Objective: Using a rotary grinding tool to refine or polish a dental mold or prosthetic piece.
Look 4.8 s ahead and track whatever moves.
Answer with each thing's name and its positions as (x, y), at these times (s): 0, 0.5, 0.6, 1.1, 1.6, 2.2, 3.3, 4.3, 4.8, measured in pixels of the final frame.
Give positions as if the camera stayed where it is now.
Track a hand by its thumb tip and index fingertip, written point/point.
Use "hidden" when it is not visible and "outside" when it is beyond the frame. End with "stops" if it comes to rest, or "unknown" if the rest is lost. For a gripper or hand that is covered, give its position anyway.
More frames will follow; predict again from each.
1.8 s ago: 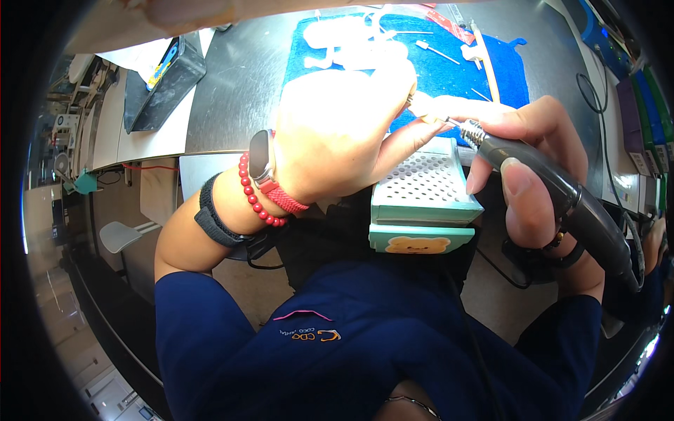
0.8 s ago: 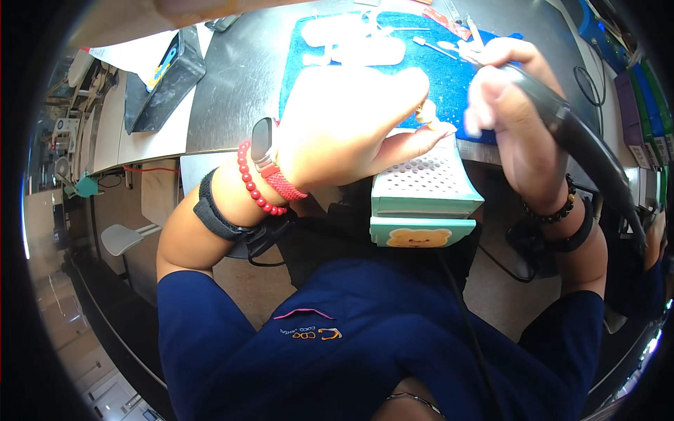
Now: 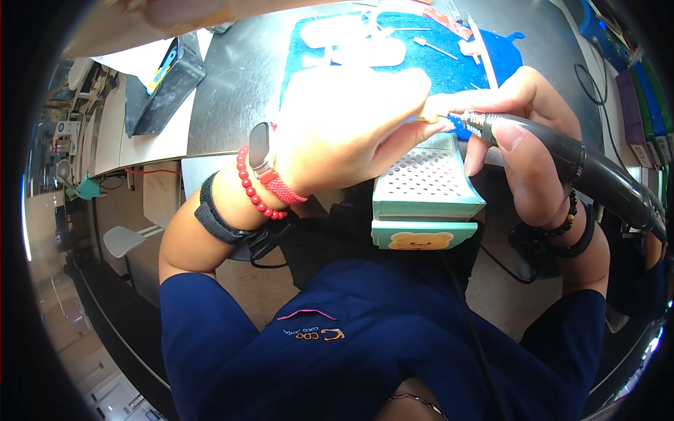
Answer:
black rotary grinding handpiece: (569, 160) (567, 168) (567, 176) (564, 178) (566, 169) (564, 159) (566, 164) (569, 173) (568, 164)
left hand: (421, 126)/(420, 101) (416, 129)/(406, 93) (417, 130)/(408, 92) (423, 127)/(412, 100) (415, 131)/(412, 88) (418, 130)/(408, 87) (421, 127)/(415, 89) (417, 126)/(410, 86) (424, 129)/(409, 93)
right hand: (506, 132)/(483, 114) (505, 144)/(484, 122) (503, 147)/(482, 125) (502, 146)/(482, 124) (502, 134)/(479, 115) (502, 129)/(476, 110) (505, 134)/(478, 114) (503, 142)/(483, 120) (498, 120)/(479, 88)

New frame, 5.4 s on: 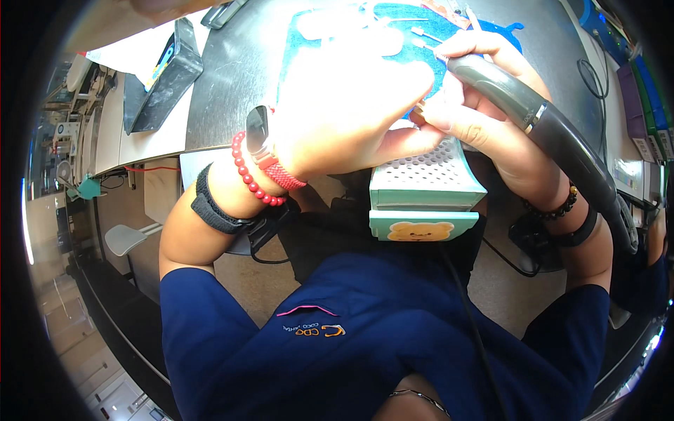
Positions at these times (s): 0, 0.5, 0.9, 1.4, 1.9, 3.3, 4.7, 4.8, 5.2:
black rotary grinding handpiece: (539, 120) (575, 163) (557, 183) (553, 198) (553, 196) (557, 190) (558, 182) (558, 183) (555, 192)
small dental prosthetic piece: (421, 112) (424, 101) (426, 102) (428, 103) (428, 103) (434, 105) (426, 98) stops
left hand: (421, 116)/(416, 91) (423, 110)/(405, 88) (417, 111)/(406, 88) (417, 114)/(399, 96) (423, 112)/(404, 92) (419, 114)/(418, 78) (421, 114)/(408, 80) stops
right hand: (436, 109)/(439, 46) (517, 120)/(483, 101) (504, 150)/(491, 111) (498, 162)/(491, 126) (500, 161)/(489, 123) (502, 157)/(489, 116) (499, 151)/(489, 112) (499, 151)/(490, 112) (498, 157)/(489, 118)

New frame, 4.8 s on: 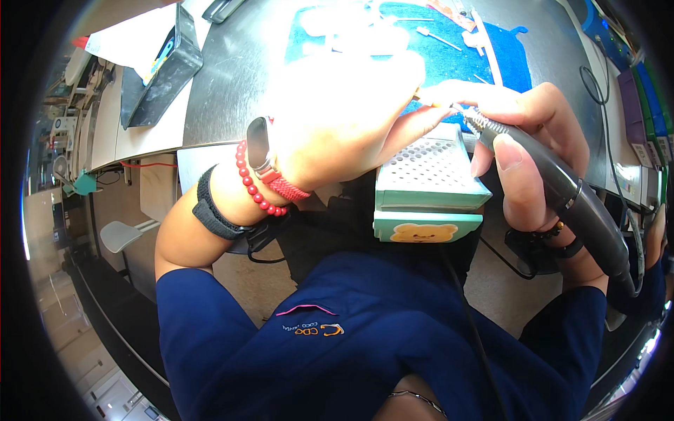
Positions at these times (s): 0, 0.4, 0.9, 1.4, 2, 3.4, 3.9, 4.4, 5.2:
black rotary grinding handpiece: (562, 187) (559, 197) (561, 195) (541, 120) (564, 127) (570, 166) (570, 166) (570, 166) (536, 109)
left hand: (423, 115)/(412, 82) (423, 113)/(410, 81) (429, 112)/(409, 86) (424, 111)/(429, 74) (439, 117)/(430, 64) (442, 116)/(418, 79) (440, 119)/(422, 87) (438, 114)/(422, 89) (427, 112)/(436, 77)
right hand: (505, 154)/(496, 115) (504, 160)/(495, 121) (505, 159)/(497, 121) (447, 110)/(450, 41) (516, 85)/(475, 55) (525, 136)/(495, 102) (523, 134)/(494, 99) (524, 136)/(494, 98) (452, 112)/(440, 53)

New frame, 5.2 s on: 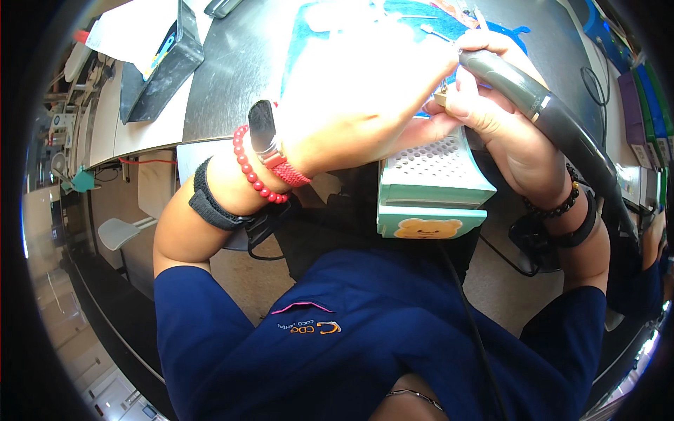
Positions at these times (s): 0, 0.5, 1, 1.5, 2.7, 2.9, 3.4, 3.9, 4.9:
black rotary grinding handpiece: (541, 108) (585, 151) (575, 174) (568, 181) (567, 183) (565, 184) (573, 169) (568, 177) (574, 170)
left hand: (434, 109)/(445, 74) (448, 108)/(439, 62) (455, 107)/(436, 56) (448, 108)/(426, 68) unknown
right hand: (460, 109)/(448, 51) (553, 110)/(503, 85) (531, 138)/(506, 106) (523, 143)/(500, 106) (518, 141)/(499, 107) (519, 143)/(498, 109) (526, 137)/(503, 102) (520, 141)/(501, 105) (532, 133)/(508, 100)

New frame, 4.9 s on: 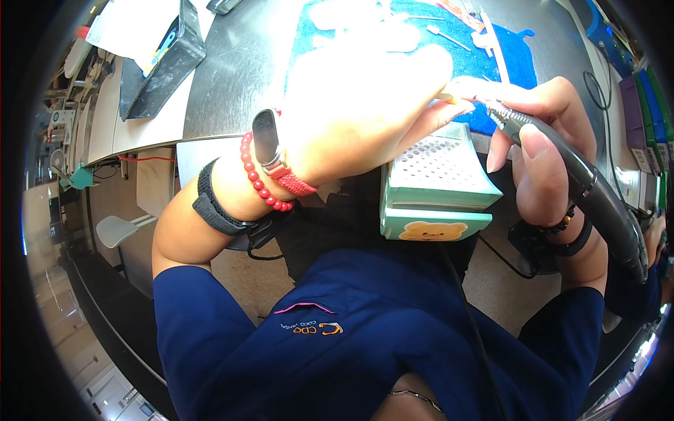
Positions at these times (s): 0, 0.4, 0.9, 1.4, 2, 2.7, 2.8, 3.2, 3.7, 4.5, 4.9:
black rotary grinding handpiece: (577, 175) (581, 170) (556, 123) (578, 180) (574, 188) (570, 191) (570, 191) (568, 192) (575, 193) (547, 109) (549, 112)
left hand: (440, 105)/(427, 68) (438, 105)/(428, 64) (510, 107)/(515, 72) (427, 101)/(424, 62) (453, 109)/(449, 72) (444, 109)/(443, 69) (445, 108)/(443, 68) (438, 108)/(426, 76) (440, 111)/(430, 75) (464, 102)/(476, 65) (437, 123)/(441, 82)
right hand: (536, 137)/(512, 103) (535, 133)/(511, 98) (486, 96)/(491, 45) (539, 145)/(511, 108) (529, 152)/(508, 111) (525, 154)/(508, 111) (527, 157)/(509, 110) (524, 158)/(508, 111) (533, 159)/(513, 112) (477, 112)/(462, 38) (481, 120)/(470, 43)

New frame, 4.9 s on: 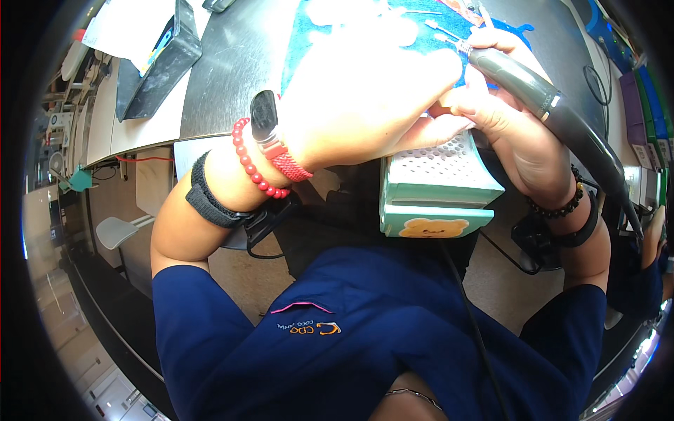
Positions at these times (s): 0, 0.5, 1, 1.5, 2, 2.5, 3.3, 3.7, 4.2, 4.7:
black rotary grinding handpiece: (552, 106) (553, 103) (584, 123) (583, 158) (580, 163) (575, 166) (571, 170) (570, 169) (572, 167) (577, 169)
small dental prosthetic piece: (447, 103) (446, 101) (442, 88) (441, 84) (442, 84) (441, 85) stops
left hand: (437, 118)/(441, 76) (440, 117)/(443, 82) (439, 109)/(426, 72) (436, 100)/(426, 65) (438, 104)/(428, 67) (438, 104)/(427, 64) (430, 101)/(416, 65) (437, 106)/(423, 73) (433, 109)/(417, 76) (435, 108)/(425, 72)
right hand: (482, 114)/(470, 36) (478, 113)/(466, 39) (555, 81)/(503, 63) (534, 123)/(505, 92) (531, 128)/(501, 95) (522, 123)/(496, 92) (520, 130)/(494, 95) (520, 128)/(494, 93) (521, 128)/(496, 90) (527, 128)/(501, 92)

